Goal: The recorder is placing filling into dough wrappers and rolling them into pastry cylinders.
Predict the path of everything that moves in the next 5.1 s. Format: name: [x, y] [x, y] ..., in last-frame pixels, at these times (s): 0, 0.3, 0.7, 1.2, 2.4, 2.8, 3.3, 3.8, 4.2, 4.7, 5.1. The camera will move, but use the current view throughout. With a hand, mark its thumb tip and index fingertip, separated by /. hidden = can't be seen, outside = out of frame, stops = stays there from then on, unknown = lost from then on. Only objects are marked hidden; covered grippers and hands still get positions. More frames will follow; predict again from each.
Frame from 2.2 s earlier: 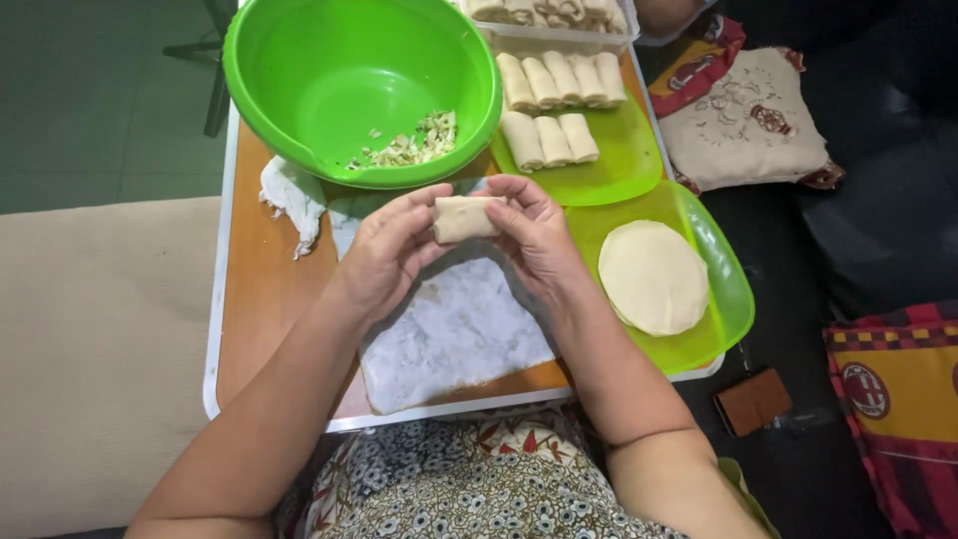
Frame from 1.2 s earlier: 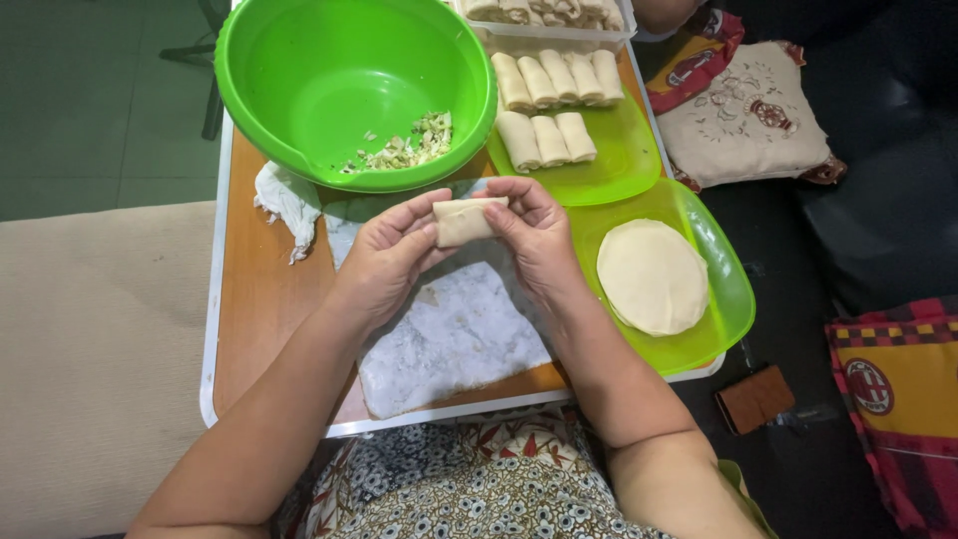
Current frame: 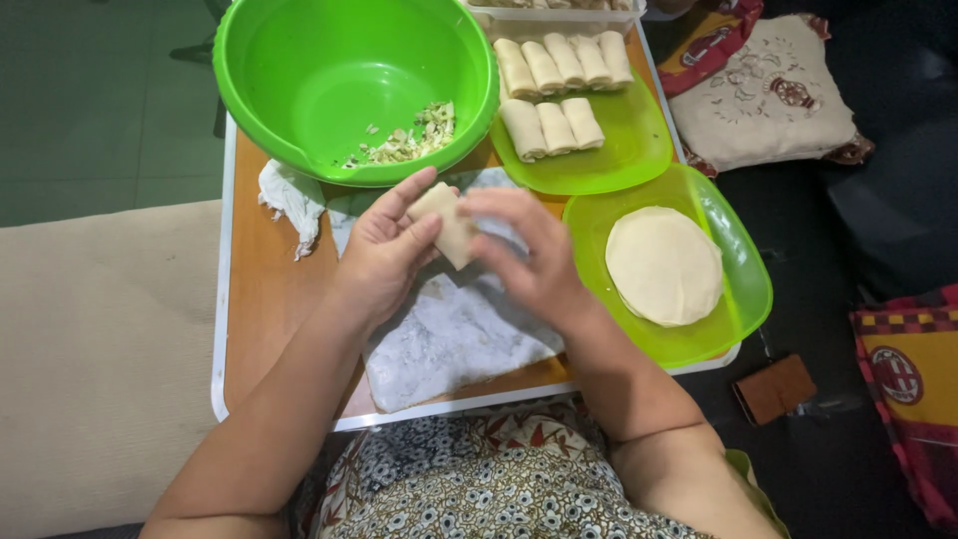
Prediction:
rolled filled pastry: [446, 223] [450, 209] [456, 216] [599, 86] [600, 108] [621, 125] stops
left hand: [429, 215]/[435, 173] [448, 224]/[416, 146] [446, 220]/[410, 145] [457, 217]/[410, 133] [450, 212]/[414, 144] [452, 225]/[438, 160] [558, 303]/[586, 280] [646, 221]/[657, 204] [631, 212]/[645, 201] [632, 206]/[649, 188] [635, 206]/[657, 175]
right hand: [464, 254]/[467, 210] [469, 222]/[477, 166] [467, 224]/[473, 160] [612, 77]/[641, 39] [598, 102]/[617, 89] [659, 82]/[658, 72] [701, 225]/[693, 213] [696, 223]/[694, 212] stops

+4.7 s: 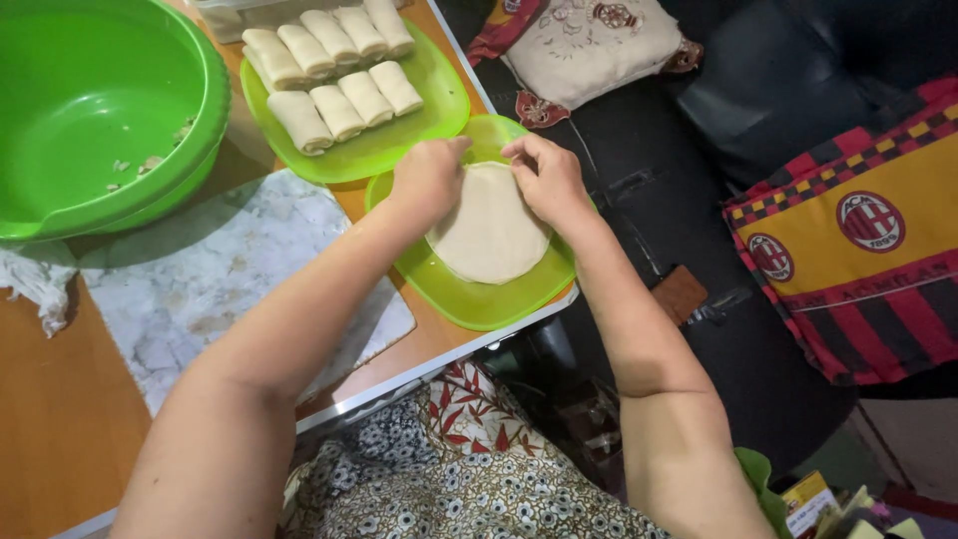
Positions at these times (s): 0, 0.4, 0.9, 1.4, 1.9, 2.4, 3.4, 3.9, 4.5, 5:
round dough wrapper: [488, 223] [486, 221] [488, 229] [487, 226] [488, 234] [493, 232] [517, 221] [529, 235] [266, 316] [258, 317]
left hand: [454, 166]/[466, 143] [457, 164]/[468, 127] [475, 170]/[482, 122] [452, 202]/[450, 184] [464, 202]/[465, 187] [473, 237]/[471, 210] [494, 227]/[502, 218] [507, 225]/[527, 212] [241, 227]/[246, 216] [186, 364]/[194, 337]
right hand: [512, 163]/[509, 152] [512, 164]/[508, 149] [477, 184]/[482, 169] [484, 177]/[484, 169] [470, 208]/[468, 183] [507, 218]/[499, 205] [531, 186]/[518, 183] [568, 183]/[548, 171] [320, 288]/[304, 243] [313, 294]/[289, 286]

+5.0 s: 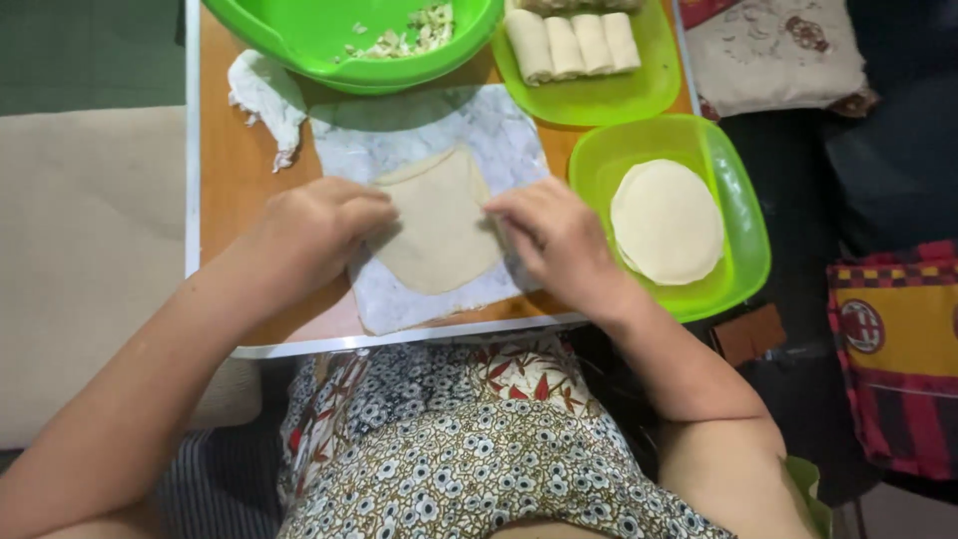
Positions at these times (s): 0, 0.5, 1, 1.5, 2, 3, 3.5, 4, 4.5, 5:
round dough wrapper: [437, 222] [427, 223] [440, 220] [435, 219] [439, 211] [438, 212] [441, 239] [448, 231] [450, 157] [440, 187]
left hand: [376, 242]/[393, 220] [387, 271]/[388, 255] [414, 189]/[412, 166] [413, 152]/[415, 156] [421, 161]/[424, 159] [417, 179]/[421, 165] [387, 263]/[412, 250] [413, 205]/[431, 187] [425, 229]/[433, 222] [405, 162]/[387, 145]
right hand: [506, 223]/[492, 207] [456, 306]/[445, 273] [486, 197]/[486, 181] [441, 180]/[436, 138] [462, 142]/[463, 157] [456, 157]/[451, 150] [480, 252]/[470, 242] [506, 211]/[499, 195] [520, 200]/[506, 187] [467, 139]/[470, 111]

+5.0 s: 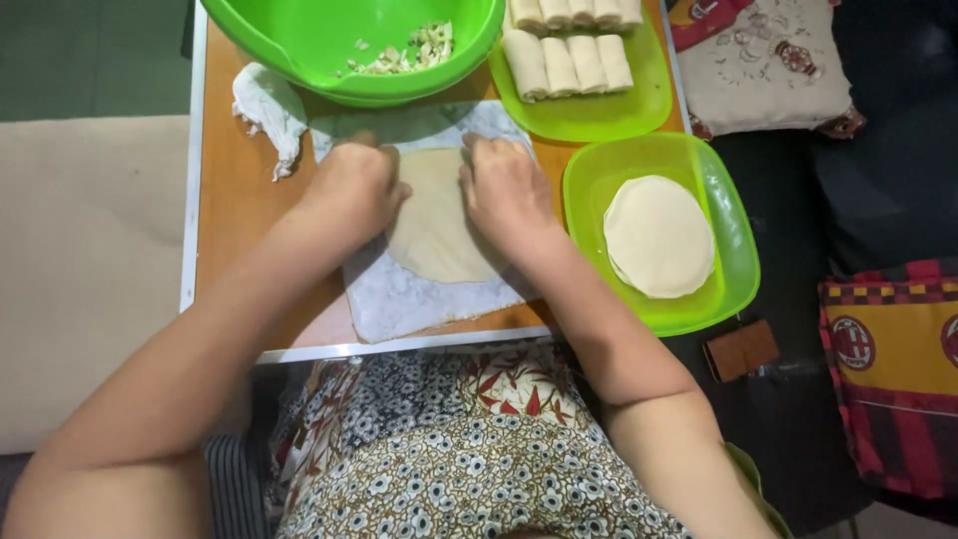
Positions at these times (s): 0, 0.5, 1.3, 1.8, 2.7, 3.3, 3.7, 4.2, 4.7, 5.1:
round dough wrapper: [440, 214] [441, 218] [438, 253] [452, 272] [433, 227] [431, 225] [429, 229] [420, 218] [435, 221] [427, 244]
left hand: [406, 191]/[388, 175] [405, 191]/[395, 146] [401, 179]/[426, 189] [428, 221]/[453, 223] [409, 219]/[408, 190] [405, 189]/[394, 183] [389, 168]/[389, 140] [359, 224]/[367, 216] [397, 183]/[401, 156] [418, 195]/[412, 184]
right hand: [465, 169]/[468, 142] [451, 178]/[464, 164] [428, 219]/[421, 198] [539, 236]/[462, 227] [477, 198]/[474, 178] [466, 184]/[476, 184] [478, 195]/[469, 169] [393, 286]/[399, 267] [382, 275]/[385, 266] [460, 210]/[470, 188]

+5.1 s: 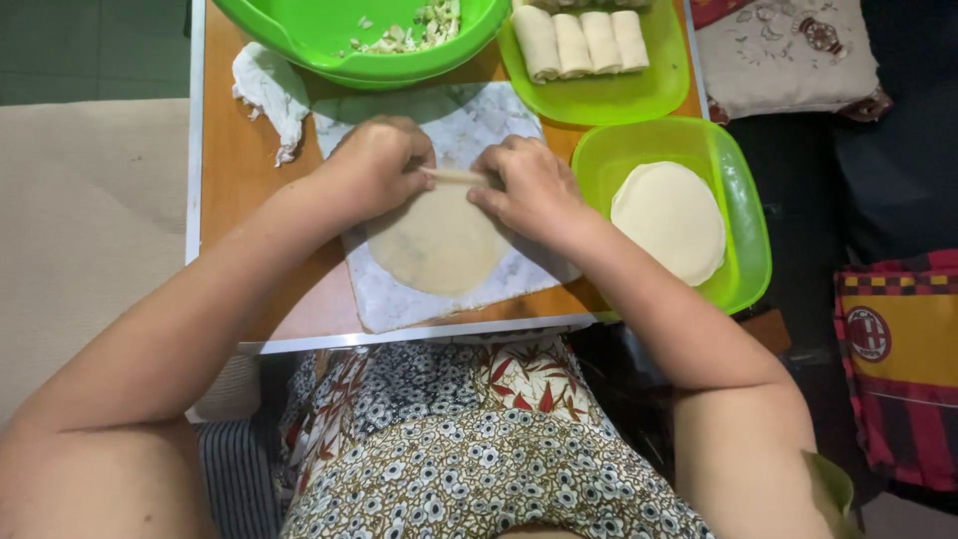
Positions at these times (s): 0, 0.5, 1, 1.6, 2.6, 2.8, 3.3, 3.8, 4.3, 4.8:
large green plastic bowl: [359, 16] [359, 16] [359, 16] outside outside outside outside outside outside outside
left hand: [429, 183]/[422, 172] [425, 165]/[436, 135] [436, 139]/[427, 120] [341, 68]/[362, 82] [345, 108]/[349, 108] [338, 108]/[349, 109] [334, 114]/[345, 102] [322, 116]/[335, 111] [316, 112]/[326, 107] [320, 119]/[330, 114]
right hand: [471, 198]/[482, 176] [485, 177]/[476, 142] [471, 175]/[465, 149] [496, 166]/[496, 149] [383, 60]/[371, 31] [329, 55]/[322, 34] [349, 22]/outside [410, 93]/[390, 89] [372, 90]/[350, 77] outside

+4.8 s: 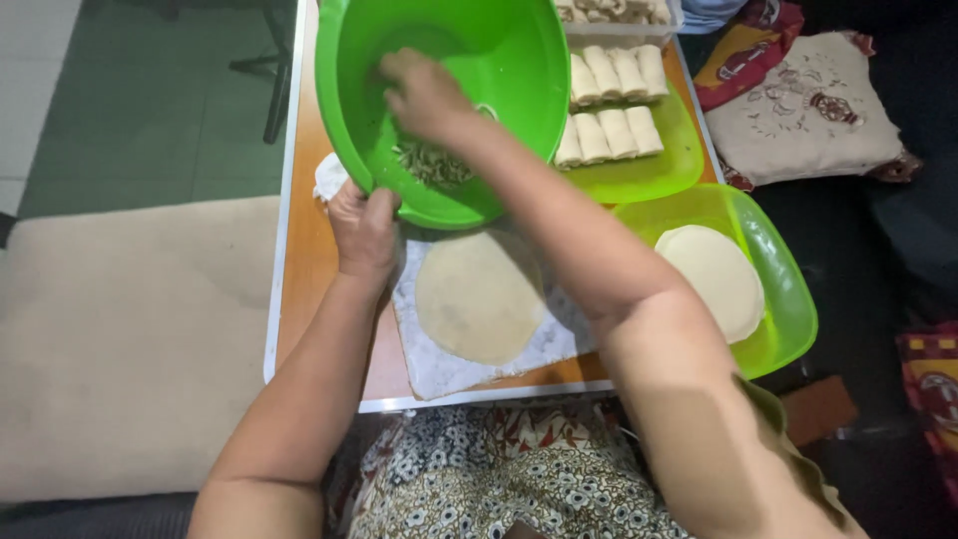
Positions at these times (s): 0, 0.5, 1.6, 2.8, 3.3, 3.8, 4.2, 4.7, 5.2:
large green plastic bowl: [443, 96] [442, 99] [439, 98] [435, 97] [423, 94] [414, 87] [405, 114] [424, 150] [430, 155]
pinch of shredded vegetable filling: hidden hidden hidden hidden [446, 148] [447, 122] [474, 176] [474, 294] [489, 293]
left hand: [387, 193]/[396, 189] [391, 189]/[398, 186] [388, 189]/[395, 190] [389, 191]/[399, 190] [387, 188]/[393, 183] [390, 180]/[398, 172] [388, 172]/[393, 162] [393, 160]/[405, 162] [479, 236]/[476, 232]
right hand: [388, 95]/[378, 75] [474, 121]/[454, 113] [449, 148]/[420, 137] [448, 188]/[431, 148] [451, 156]/[436, 147] [448, 128]/[442, 113] [476, 171]/[468, 160] [492, 314]/[482, 310] [514, 285]/[501, 274]

